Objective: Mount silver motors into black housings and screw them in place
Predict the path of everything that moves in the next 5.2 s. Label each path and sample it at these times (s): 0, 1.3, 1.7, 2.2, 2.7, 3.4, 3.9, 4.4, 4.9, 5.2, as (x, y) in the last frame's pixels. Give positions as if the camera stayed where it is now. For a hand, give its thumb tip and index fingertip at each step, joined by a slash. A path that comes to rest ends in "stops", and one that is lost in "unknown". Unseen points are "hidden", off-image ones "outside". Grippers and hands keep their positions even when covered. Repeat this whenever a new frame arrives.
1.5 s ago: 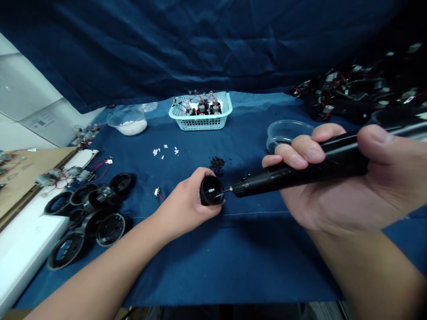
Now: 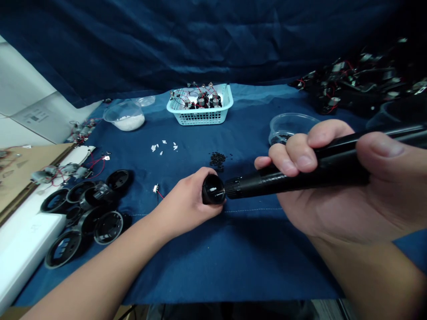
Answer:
black electric screwdriver: (334, 164) (367, 145) (329, 177) (308, 180) (286, 178) stops
black round housing with motor: (213, 189) (212, 187) (213, 183) (222, 196) (224, 203) (232, 200) (228, 138) (179, 83) (188, 97) (188, 99)
left hand: (220, 202)/(219, 185) (222, 200)/(216, 185) (221, 195)/(216, 180) (219, 205)/(228, 186) (216, 203)/(230, 192) (218, 210)/(227, 180) (211, 245)/(221, 233) (223, 215)/(216, 210) (224, 211)/(218, 206) (224, 210)/(212, 209)
right hand: (372, 120)/(327, 146) outside/(381, 129) (359, 172)/(353, 177) (335, 194)/(335, 184) (282, 203)/(277, 195) (235, 212)/(223, 201) (208, 131)/(218, 142) (161, 80)/(167, 79) (179, 92)/(182, 88) (181, 95)/(184, 92)

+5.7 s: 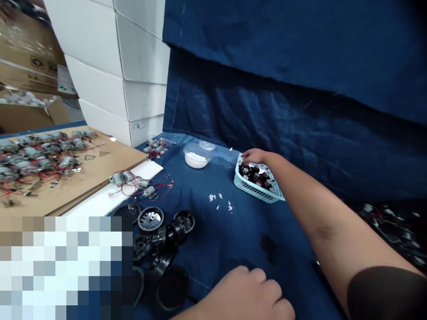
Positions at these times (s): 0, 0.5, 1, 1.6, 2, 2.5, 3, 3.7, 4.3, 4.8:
silver motor with red and black wires: hidden hidden hidden hidden hidden hidden hidden (119, 180) (112, 154) (299, 275)
left hand: (281, 319)/(272, 314) outside/(277, 288) outside/(290, 311) outside outside (202, 224)/(192, 219) (120, 193)/(124, 178) (112, 194)/(107, 186) (143, 174)/(124, 157) (310, 293)/(297, 269)
right hand: (240, 161)/(242, 159) (278, 237)/(284, 192) (260, 308)/(258, 283) outside/(260, 280) outside/(269, 289) outside/(295, 284) (275, 310)/(279, 268) (273, 304)/(273, 267) (275, 294)/(268, 261) (349, 285)/(313, 258)

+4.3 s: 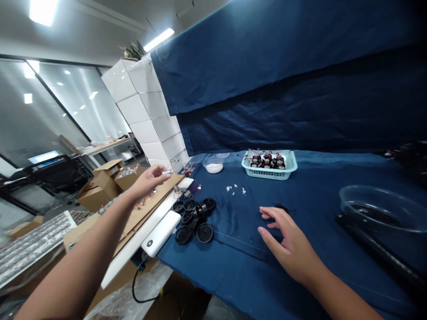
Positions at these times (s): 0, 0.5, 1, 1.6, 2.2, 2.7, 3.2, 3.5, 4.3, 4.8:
silver motor with red and black wires: (165, 173) (272, 210) (271, 214) (269, 211) (271, 213) (269, 210) (267, 209) (260, 203) (253, 201) (250, 196)
left hand: (176, 177)/(170, 174) (279, 218)/(272, 208) (278, 222)/(271, 215) (276, 216)/(273, 209) (277, 217)/(274, 210) (276, 213)/(272, 209) (277, 215)/(268, 205) (268, 205)/(264, 198) (253, 196)/(255, 197) (248, 188)/(252, 196)
right hand: (264, 227)/(260, 211) (302, 205)/(288, 200) (291, 204)/(285, 206) (278, 210)/(275, 209) (286, 211)/(287, 215) (287, 208)/(283, 208) (277, 211)/(275, 211) (278, 219)/(278, 221) (273, 235)/(267, 238) (273, 226)/(273, 230)

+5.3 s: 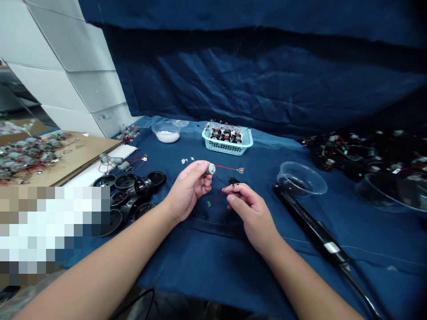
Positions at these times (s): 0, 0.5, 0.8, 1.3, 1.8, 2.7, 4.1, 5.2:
silver motor with red and black wires: (210, 169) (218, 176) (224, 186) (222, 190) (223, 191) (224, 184) (233, 184) (233, 186)
left hand: (210, 162)/(211, 170) (222, 173)/(220, 174) (231, 189)/(226, 183) (228, 196)/(224, 188) (231, 193)/(229, 187) (231, 190)/(222, 180) (193, 168)/(185, 166) (187, 173)/(192, 169)
right hand: (227, 195)/(223, 192) (225, 190)/(223, 194) (237, 184)/(231, 183) (226, 192)/(225, 181) (232, 186)/(229, 182) (226, 194)/(222, 189) (236, 182)/(227, 185) (235, 184)/(229, 186)

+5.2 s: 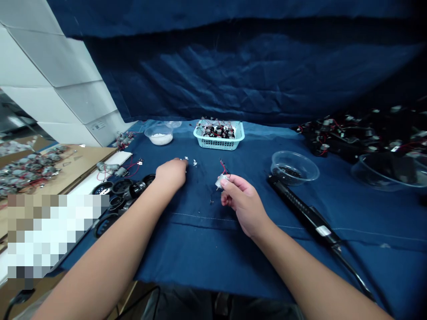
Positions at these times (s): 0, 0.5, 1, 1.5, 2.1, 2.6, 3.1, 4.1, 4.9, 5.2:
silver motor with red and black wires: (222, 181) (220, 181) (237, 180) (248, 205) (240, 216) (241, 217) (241, 219) stops
left hand: (181, 173)/(186, 169) (184, 178)/(184, 178) (223, 215)/(225, 216) (231, 220)/(231, 222) (230, 222)/(227, 224) (231, 225)/(230, 225) (234, 226)/(230, 224) (234, 226)/(231, 227) (238, 226)/(234, 224) (239, 227)/(234, 225)
right hand: (221, 180)/(218, 182) (220, 180)/(217, 179) (238, 181)/(236, 182) (244, 211)/(245, 201) (239, 223)/(237, 212) (239, 225)/(239, 216) (237, 225)/(243, 220) (238, 224)/(240, 217) (239, 228)/(239, 217) (238, 228)/(239, 217)

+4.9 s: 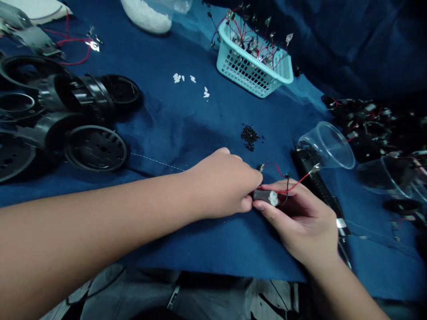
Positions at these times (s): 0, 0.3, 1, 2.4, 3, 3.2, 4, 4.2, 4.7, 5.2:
silver motor with red and black wires: (265, 196) (265, 197) (264, 197) (269, 197) (271, 185) (274, 186) (267, 192) (267, 190) (271, 195) (272, 198)
left hand: (250, 198)/(243, 195) (252, 200)/(244, 196) (250, 194)/(247, 193) (266, 200)/(255, 181) (271, 171)/(265, 178) (264, 173)/(268, 181) (259, 191)/(265, 190) (263, 189)/(266, 190) (268, 193)/(264, 198) (267, 199)/(259, 196)
right hand: (255, 203)/(260, 190) (254, 202)/(259, 190) (254, 201)/(259, 189) (258, 199)/(258, 194) (271, 184)/(265, 178) (280, 182)/(270, 176) (251, 194)/(262, 195) (255, 194)/(260, 198) (268, 201)/(274, 192) (268, 201)/(275, 196)

